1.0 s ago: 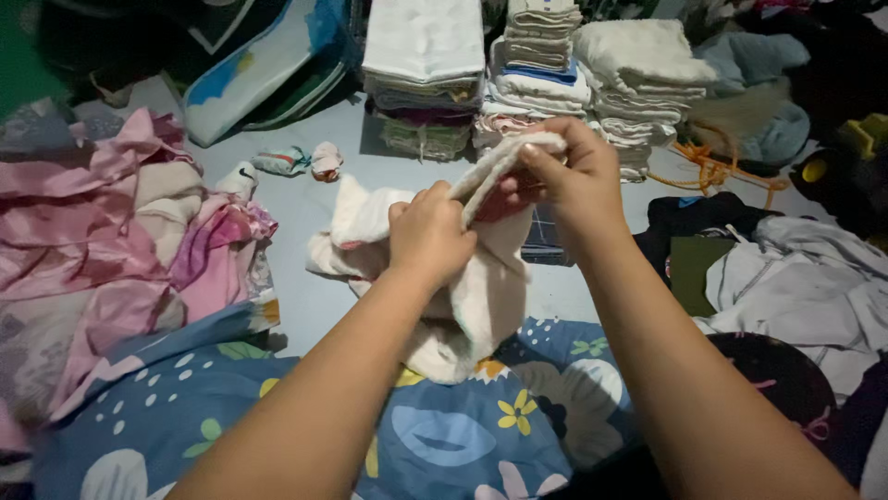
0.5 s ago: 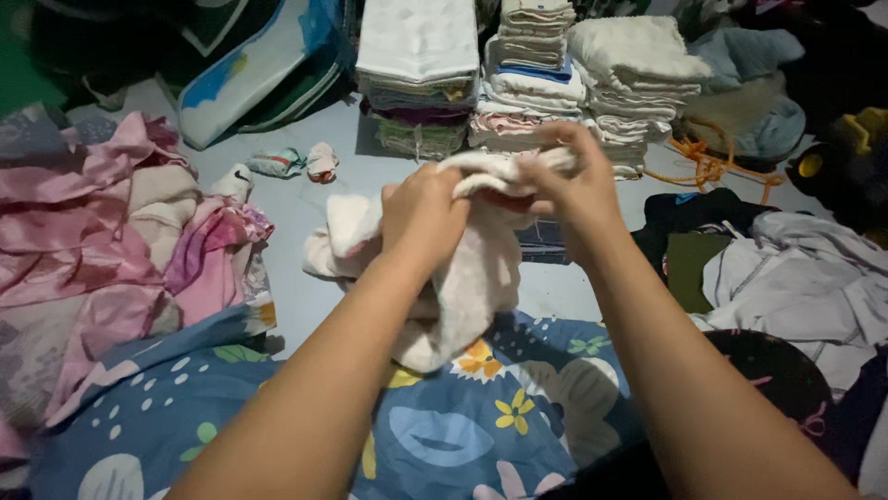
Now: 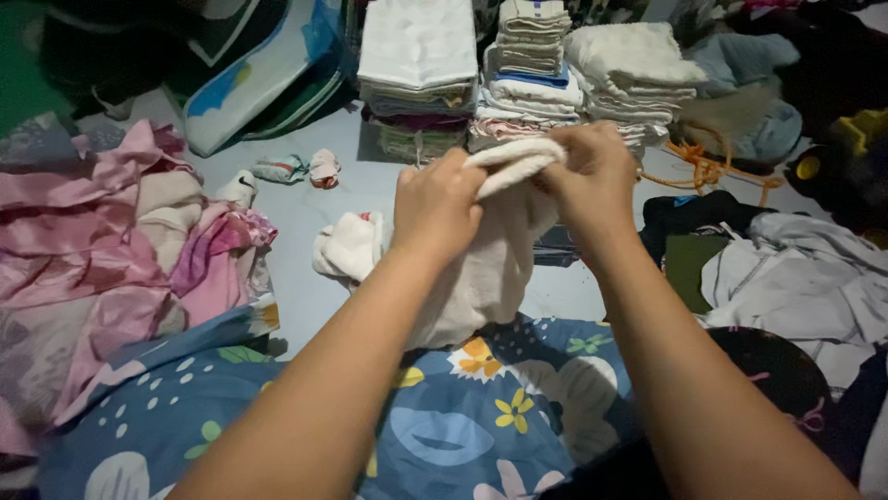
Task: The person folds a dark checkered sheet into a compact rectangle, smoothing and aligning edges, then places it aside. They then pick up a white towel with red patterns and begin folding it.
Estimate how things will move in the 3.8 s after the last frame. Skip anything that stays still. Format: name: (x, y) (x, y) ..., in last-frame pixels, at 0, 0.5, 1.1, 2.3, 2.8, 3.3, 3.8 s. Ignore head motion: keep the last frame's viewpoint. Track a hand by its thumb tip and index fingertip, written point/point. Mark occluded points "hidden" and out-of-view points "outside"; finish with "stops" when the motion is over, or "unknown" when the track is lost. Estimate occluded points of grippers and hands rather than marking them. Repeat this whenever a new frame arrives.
white towel with red patterns: (479, 264) (507, 244) (501, 256) (520, 241) (510, 236) (507, 263) (493, 270)
left hand: (474, 208)/(479, 192) (438, 230)/(438, 214) (476, 180)/(493, 162) (435, 219)/(442, 195) (387, 216)/(391, 196) (458, 185)/(475, 172) (463, 197)/(471, 181)
right hand: (545, 167)/(545, 144) (617, 168)/(621, 155) (493, 234)/(502, 150) (619, 163)/(621, 178) (609, 157)/(607, 157) (489, 224)/(507, 138) (507, 213)/(509, 189)

